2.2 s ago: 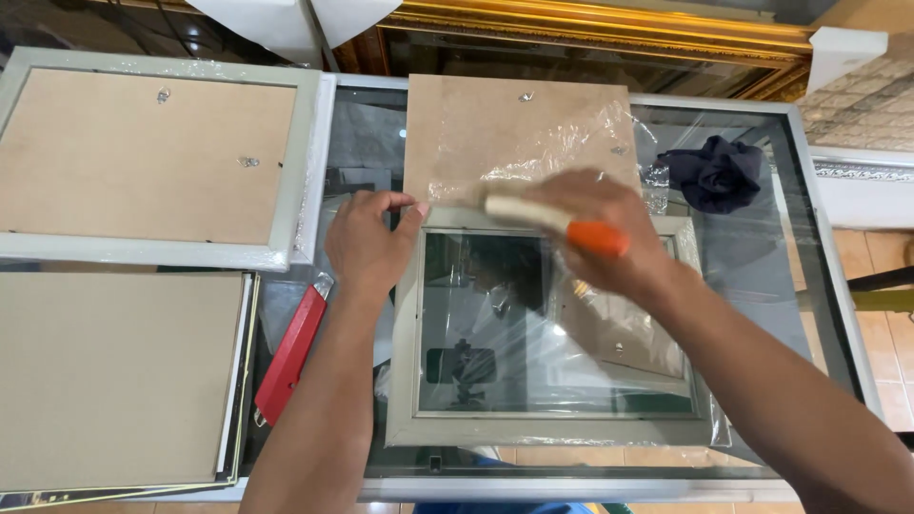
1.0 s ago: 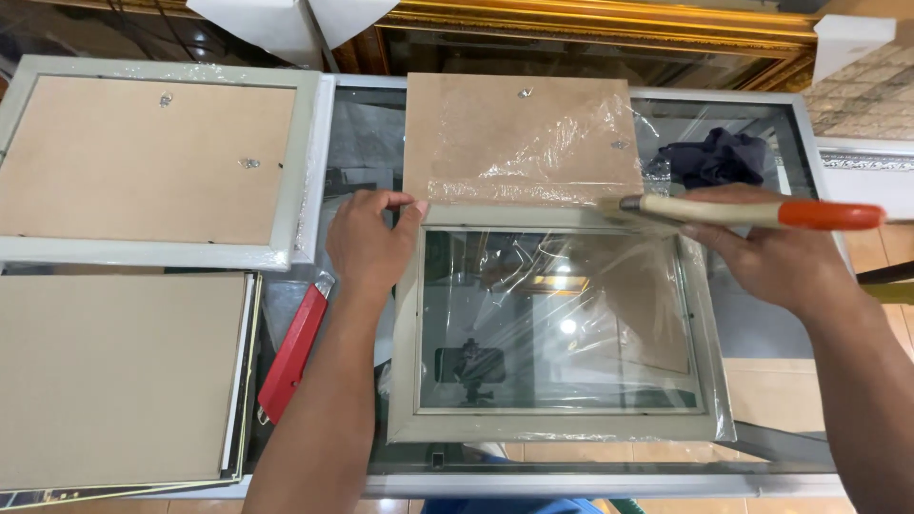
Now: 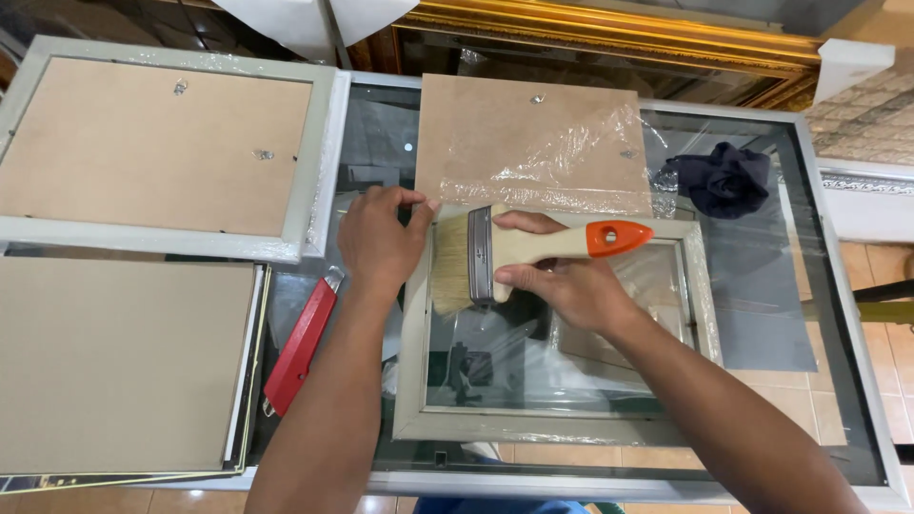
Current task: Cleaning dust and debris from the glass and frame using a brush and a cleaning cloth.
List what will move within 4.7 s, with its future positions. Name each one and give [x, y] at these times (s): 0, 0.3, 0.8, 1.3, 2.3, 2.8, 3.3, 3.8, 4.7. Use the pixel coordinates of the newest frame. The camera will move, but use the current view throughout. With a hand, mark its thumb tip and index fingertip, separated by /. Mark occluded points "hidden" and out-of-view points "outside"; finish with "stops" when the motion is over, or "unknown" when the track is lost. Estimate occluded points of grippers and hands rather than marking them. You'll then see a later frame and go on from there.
wide paintbrush with orange-tipped handle: [526, 250] [739, 270] [520, 302] [755, 346] [497, 269] [563, 437] [573, 369] [590, 220] [691, 434]
right hand: [490, 283]/[496, 225] [717, 288]/[719, 245] [493, 336]/[490, 276] [737, 365]/[735, 315] [503, 291]/[471, 280] [588, 485]/[524, 477] [598, 388]/[511, 375] [606, 231]/[556, 187] [713, 473]/[656, 459]

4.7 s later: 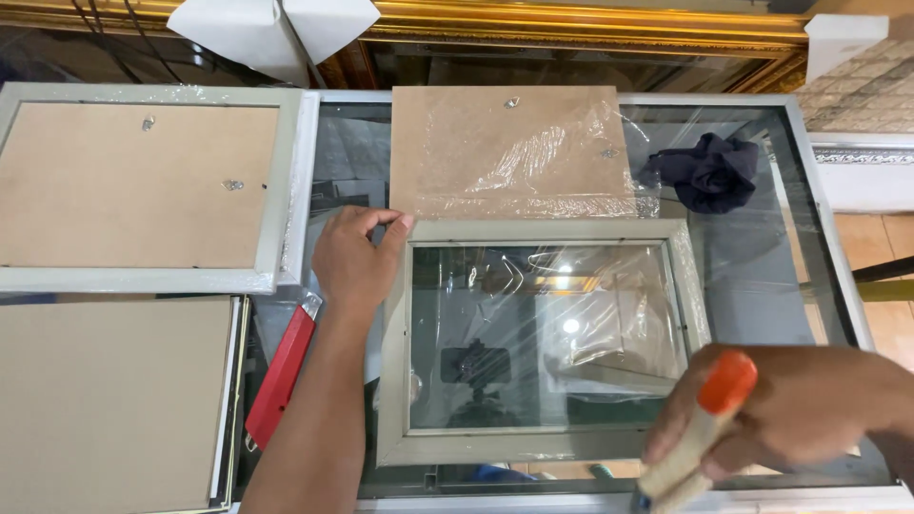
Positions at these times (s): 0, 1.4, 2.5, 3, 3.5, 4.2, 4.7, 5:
wide paintbrush with orange-tipped handle: [685, 450] [782, 294] stops
dark navy cleaning cloth: [707, 173] [710, 142] [575, 328] [564, 342] [574, 329] [574, 335] [690, 254] [560, 267]
left hand: [407, 220]/[398, 223] [420, 223]/[413, 212] [569, 357]/[563, 288] [567, 367]/[561, 322] [554, 335]/[545, 322] [540, 323]/[546, 317] [402, 240]/[384, 214] [396, 231]/[388, 222]
right hand: [718, 483]/[659, 469] [747, 163]/[740, 132] [590, 356]/[604, 304] [574, 357]/[570, 333] [578, 361]/[588, 304] [580, 352]/[566, 307] [681, 256]/[684, 222] [563, 270]/[561, 246]

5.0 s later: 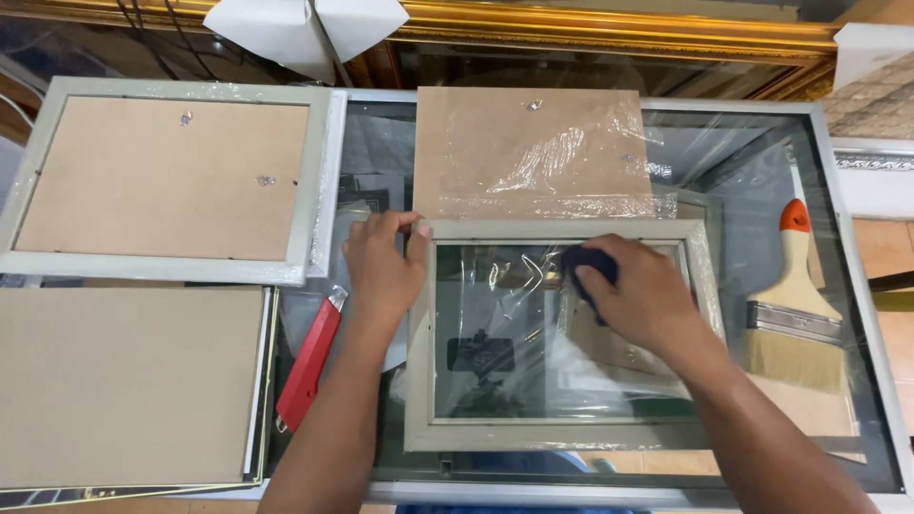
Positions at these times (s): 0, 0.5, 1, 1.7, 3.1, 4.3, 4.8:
dark navy cleaning cloth: [587, 271] [588, 263] [451, 288] [459, 299] [475, 347] [450, 256] [663, 271]
right hand: [586, 274]/[584, 251] [589, 280]/[593, 254] [451, 302]/[453, 273] [461, 319]/[463, 284] [481, 372]/[475, 337] [458, 268]/[463, 241] [668, 282]/[669, 255]

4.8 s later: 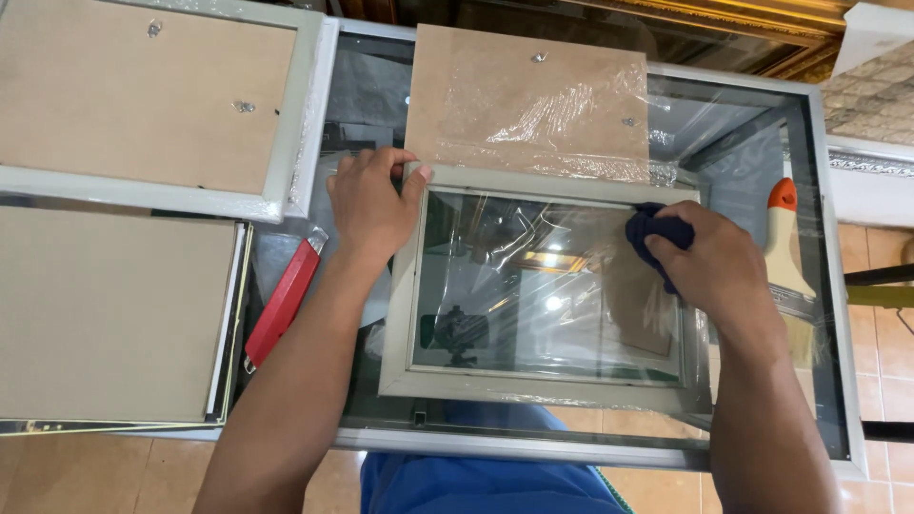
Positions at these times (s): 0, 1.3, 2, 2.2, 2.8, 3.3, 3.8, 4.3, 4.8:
dark navy cleaning cloth: [656, 237] [551, 283] [499, 220] [456, 197] [664, 219] [479, 233] [663, 247] [476, 251] [651, 265]
pale grey picture frame with glass, backing removed: [546, 286] [562, 279] [562, 279] [562, 287] [557, 291] [565, 293] [560, 286] [565, 292] [556, 287]
left hand: [422, 171]/[410, 164] [548, 280]/[568, 264] [479, 227]/[483, 179] [452, 217]/[426, 181] [670, 247]/[646, 226] [480, 250]/[450, 232] [671, 261]/[644, 252] [480, 256]/[450, 241] [664, 297]/[639, 275]
right hand: [660, 247]/[663, 221] [562, 307]/[574, 252] [668, 220]/[680, 190] [692, 210]/[702, 184] [690, 210]/[685, 185] [698, 210]/[690, 186] [695, 205]/[694, 187] [693, 208]/[692, 189] [666, 208]/[689, 188]

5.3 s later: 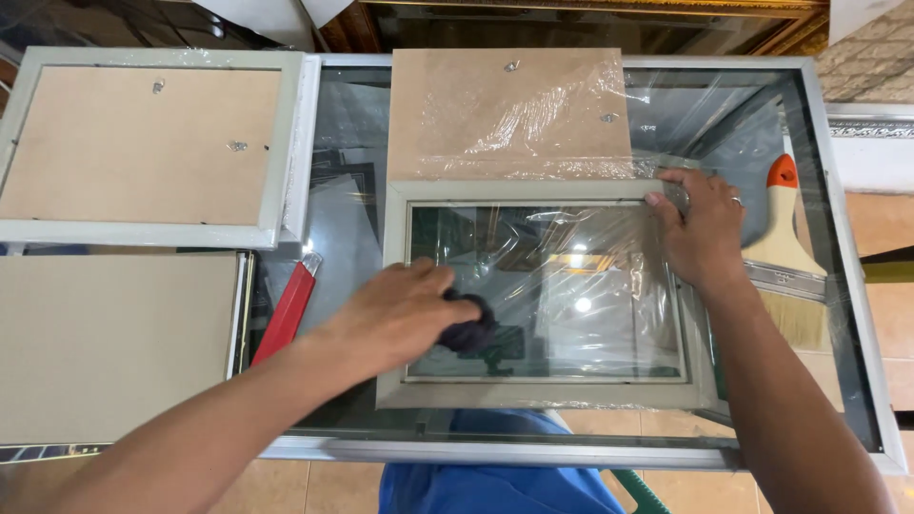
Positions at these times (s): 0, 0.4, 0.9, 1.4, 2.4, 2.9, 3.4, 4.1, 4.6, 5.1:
dark navy cleaning cloth: [467, 324] [581, 348] [477, 259] [653, 256] [641, 212] [462, 228] [662, 219] [484, 357] [662, 294] [506, 266]
left hand: [440, 316]/[463, 315] [561, 333]/[582, 343] [469, 285]/[458, 261] [656, 292]/[639, 262] [657, 245]/[642, 233] [469, 239]/[440, 227] [651, 239]/[641, 214] [460, 349]/[477, 354] [643, 319]/[644, 297] [521, 292]/[490, 277]
right hand: [647, 200]/[661, 179] [646, 198]/[661, 179] [650, 198]/[666, 179] [646, 198]/[666, 175] [666, 190]/[662, 171] stops

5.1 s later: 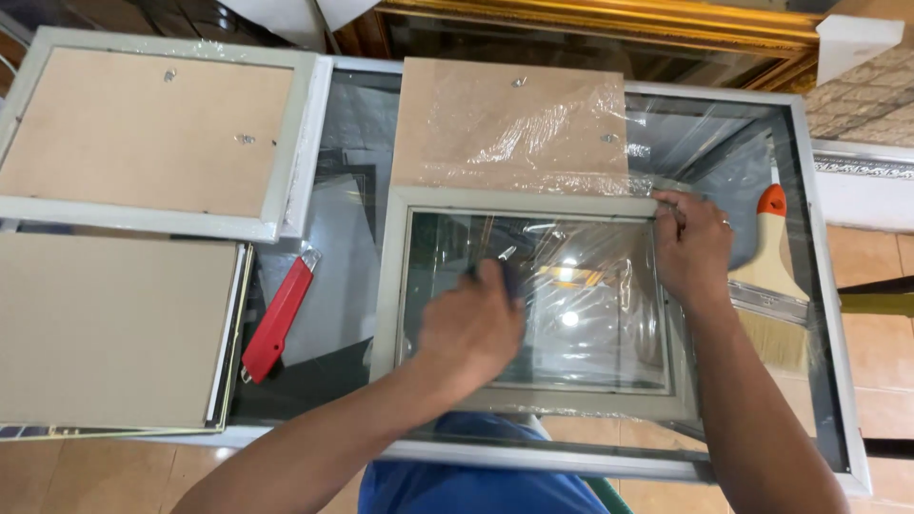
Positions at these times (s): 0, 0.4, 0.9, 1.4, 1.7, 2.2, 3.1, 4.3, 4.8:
dark navy cleaning cloth: [503, 278] [608, 290] [518, 259] [513, 252] [466, 243] [631, 265] [657, 245] [631, 249] [425, 238]
pale grey picture frame with glass, backing removed: [533, 303] [532, 302] [529, 297] [530, 305] [529, 308] [529, 309] [528, 309] [520, 305] [514, 306]
left hand: [516, 304]/[486, 289] [609, 312]/[590, 290] [529, 282]/[507, 269] [514, 276]/[493, 263] [476, 265]/[444, 250] [625, 284]/[610, 262] [647, 268]/[631, 251] [395, 192]/[388, 178] [391, 195]/[375, 192]
right hand: [661, 215]/[651, 198] [654, 214]/[648, 200] [654, 215]/[649, 200] [653, 219]/[649, 204] [653, 219]/[648, 203] [655, 221]/[648, 206] [655, 218]/[649, 204] [617, 261]/[636, 223] [428, 262]/[438, 229]

